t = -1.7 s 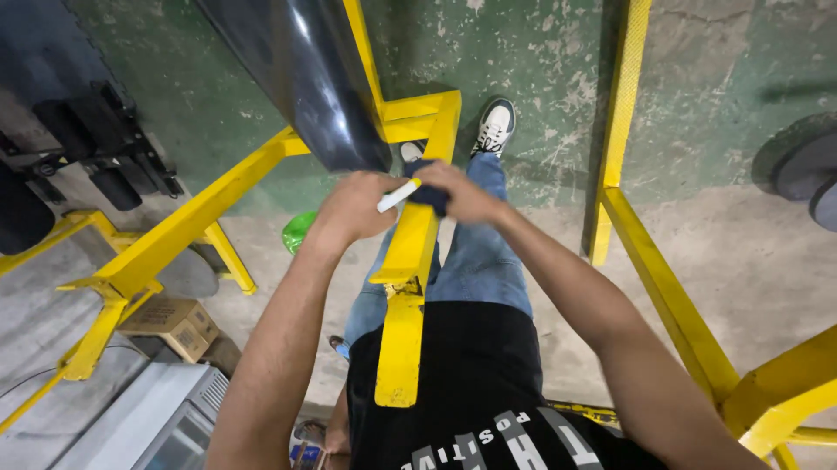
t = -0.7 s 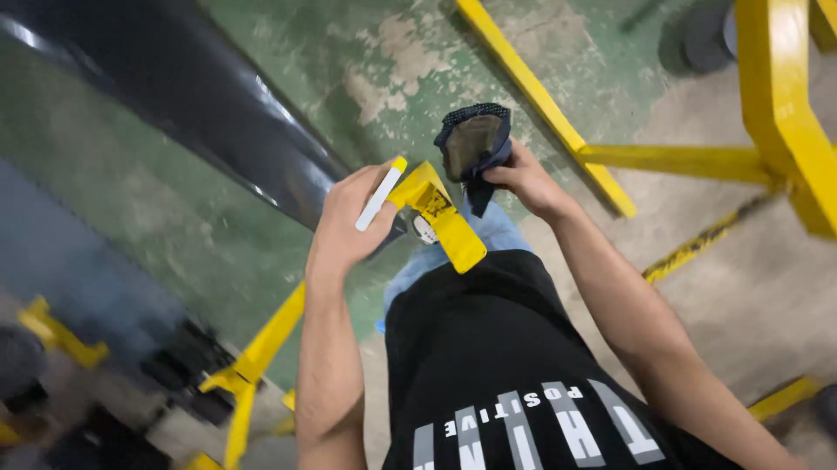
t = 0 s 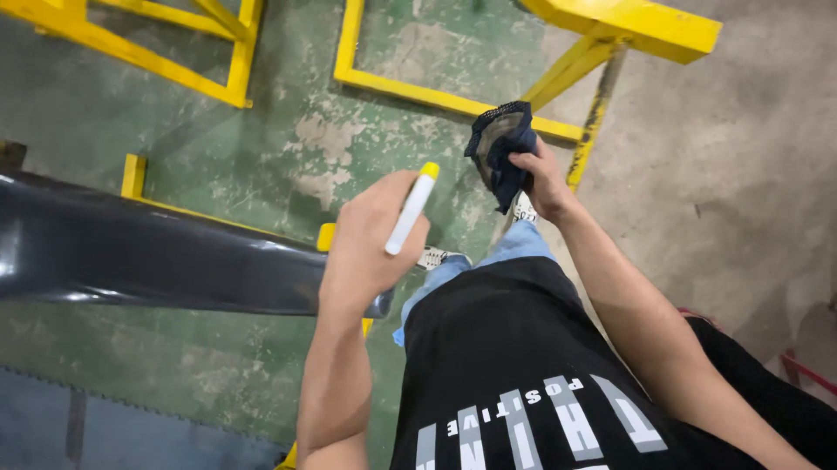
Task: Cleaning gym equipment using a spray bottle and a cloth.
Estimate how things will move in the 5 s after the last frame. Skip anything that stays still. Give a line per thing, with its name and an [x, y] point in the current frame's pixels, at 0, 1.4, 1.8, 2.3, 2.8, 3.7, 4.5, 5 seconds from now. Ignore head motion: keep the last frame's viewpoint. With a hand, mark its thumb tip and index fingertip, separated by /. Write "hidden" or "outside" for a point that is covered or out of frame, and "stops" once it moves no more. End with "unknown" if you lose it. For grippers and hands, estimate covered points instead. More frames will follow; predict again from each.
green spray bottle with white and yellow nozzle: [400, 231] [551, 241] [554, 243] [584, 191] [631, 147] [617, 131] [597, 98] [678, 60]
dark navy cleaning cloth: [502, 150] [587, 113] [566, 168] [583, 111] [622, 78] [633, 16] [632, 18] outside
left hand: [415, 214]/[417, 181] [566, 220]/[549, 188] [573, 217]/[544, 186] [595, 153]/[572, 136] [637, 104]/[621, 119] [634, 88]/[621, 101] [620, 49]/[609, 55] [688, 7]/[667, 15]
right hand: [514, 159]/[503, 133] [598, 127]/[574, 112] [568, 202]/[556, 181] [581, 146]/[572, 120] [643, 101]/[617, 88] [637, 42]/[619, 7] [635, 42]/[614, 7] outside

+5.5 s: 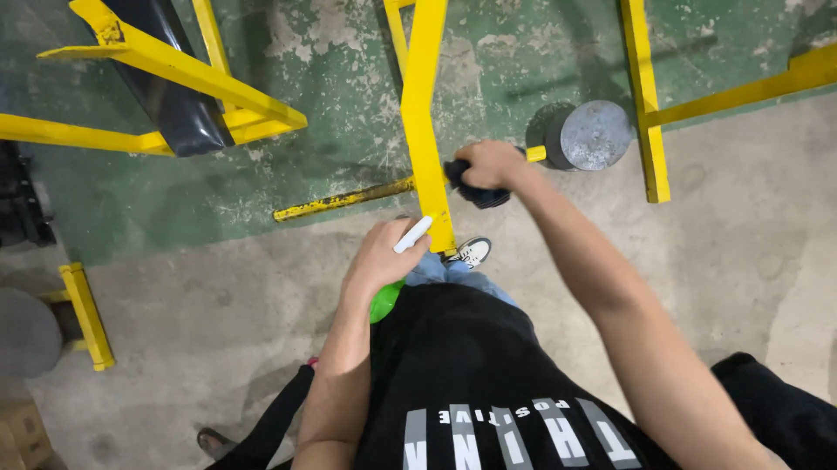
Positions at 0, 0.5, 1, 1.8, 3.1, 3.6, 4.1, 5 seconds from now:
green spray bottle with white and yellow nozzle: [396, 269] [370, 240] [388, 246] [438, 281] [356, 315] [351, 318] [380, 287] [474, 211]
dark navy cleaning cloth: [479, 187] [515, 173] [480, 196] [453, 220] [445, 197] [448, 218] [438, 178] [536, 141]
left hand: [427, 239]/[422, 237] [400, 214]/[398, 208] [416, 217]/[414, 213] [447, 241]/[441, 235] [373, 290]/[371, 283] [368, 289]/[371, 279] [396, 255]/[393, 252] [467, 164]/[460, 172]
right hand: [469, 175]/[462, 164] [484, 178]/[477, 157] [508, 177]/[488, 165] [458, 218]/[448, 205] [429, 239]/[435, 226] [435, 259]/[439, 244] [441, 224]/[413, 198] [542, 126]/[522, 120]

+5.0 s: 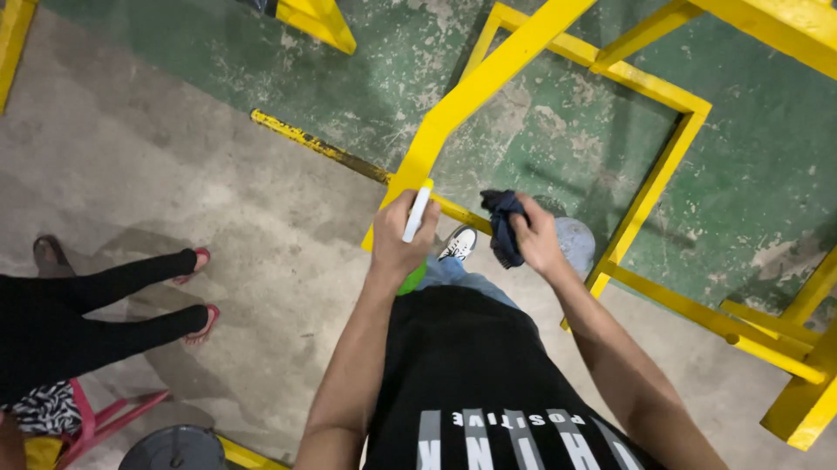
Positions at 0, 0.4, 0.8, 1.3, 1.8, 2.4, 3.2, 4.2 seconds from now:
green spray bottle with white and yellow nozzle: [412, 244] [400, 237] [384, 220] [429, 204] [480, 200] [453, 169] [547, 106] [628, 13]
dark navy cleaning cloth: [505, 225] [446, 142] [463, 103] [463, 98] [484, 75] [539, 34] [570, 8] outside
left hand: [435, 203]/[426, 205] [418, 195]/[416, 190] [404, 175]/[401, 178] [445, 157]/[438, 165] [478, 151]/[472, 156] [454, 118]/[451, 125] [551, 55]/[539, 58] outside
right hand: [518, 217]/[507, 200] [453, 166]/[434, 140] [448, 125]/[444, 96] [462, 152]/[434, 109] [477, 101]/[441, 86] [524, 45]/[508, 37] [536, 8]/[547, 11] outside

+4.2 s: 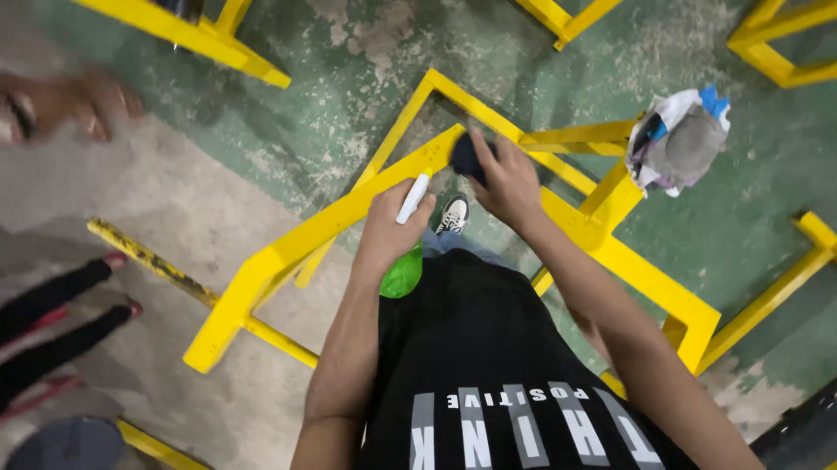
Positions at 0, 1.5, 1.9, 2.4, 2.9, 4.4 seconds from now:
green spray bottle with white and yellow nozzle: [405, 239] [423, 194] [483, 216] [564, 265] [580, 284] [605, 253]
dark navy cleaning cloth: [473, 157] [545, 205] [553, 217] [625, 261] [668, 291] [658, 278]
left hand: [433, 198]/[424, 194] [475, 180]/[476, 175] [534, 201]/[533, 192] [615, 254]/[610, 238] [630, 272]/[623, 257] [650, 267]/[650, 258]
right hand: [471, 181]/[475, 131] [530, 193]/[549, 175] [524, 227]/[540, 194] [625, 243]/[628, 245] [689, 278]/[680, 282] [639, 270]/[660, 261]

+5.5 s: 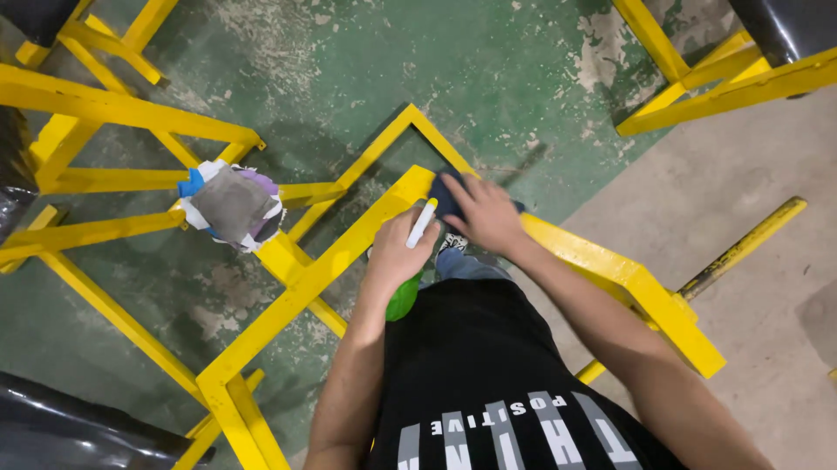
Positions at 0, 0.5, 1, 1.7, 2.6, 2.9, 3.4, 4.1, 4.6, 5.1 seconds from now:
green spray bottle with white and yellow nozzle: [409, 262] [417, 255] [420, 260] [413, 276] [409, 295] [464, 311] [542, 384] [537, 409] [598, 397] [607, 401]
dark navy cleaning cloth: [460, 201] [460, 201] [545, 233] [575, 245] [535, 240] [572, 256] [613, 268] [642, 292] [599, 254] [665, 321]
left hand: [437, 224]/[429, 222] [444, 216]/[434, 215] [447, 219]/[439, 216] [453, 254]/[451, 245] [447, 273]/[444, 267] [501, 288]/[497, 280] [566, 350]/[559, 338] [568, 380]/[562, 368] [632, 365]/[616, 357] [627, 363]/[616, 356]
right hand: [446, 221]/[448, 173] [447, 192]/[455, 181] [518, 225]/[515, 213] [560, 222]/[576, 224] [513, 232]/[533, 209] [558, 246]/[574, 229] [591, 277]/[601, 242] [617, 299]/[632, 267] [583, 269]/[581, 229] [652, 346]/[633, 320]

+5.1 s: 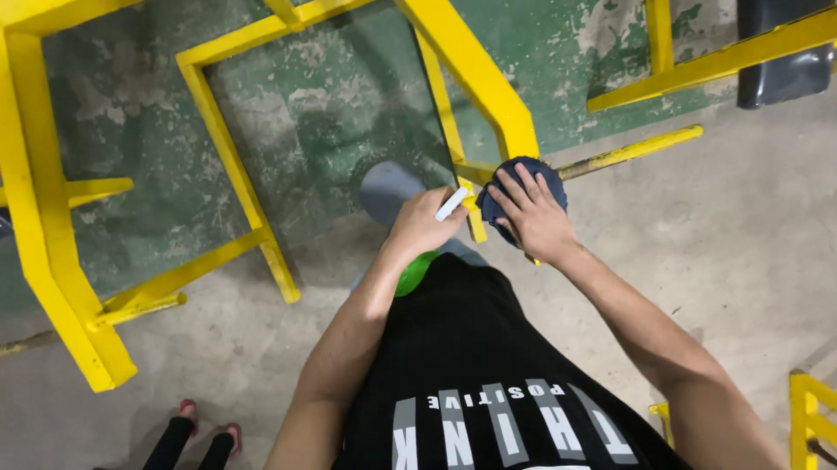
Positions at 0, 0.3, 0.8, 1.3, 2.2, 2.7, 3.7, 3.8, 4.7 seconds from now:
green spray bottle with white and yellow nozzle: [428, 244] [406, 272] [391, 317] [393, 317] [407, 299] [352, 272] [415, 211] [415, 211] [421, 217]
dark navy cleaning cloth: [522, 197] [492, 199] [468, 199] [461, 203] [440, 206] [429, 221] [486, 166] stops
left hand: [463, 208]/[458, 205] [433, 233]/[430, 226] [414, 284]/[412, 277] [417, 283]/[416, 278] [414, 260]/[410, 257] [373, 239]/[372, 238] [428, 193]/[428, 191] [427, 194]/[428, 194] [434, 198]/[435, 198]
right hand: [499, 221]/[494, 186] [452, 197]/[465, 186] [474, 210]/[453, 188] [464, 214]/[448, 192] [428, 215]/[429, 199] [419, 245]/[409, 224] [472, 174]/[476, 155] [472, 180]/[477, 157] [472, 179]/[478, 163]

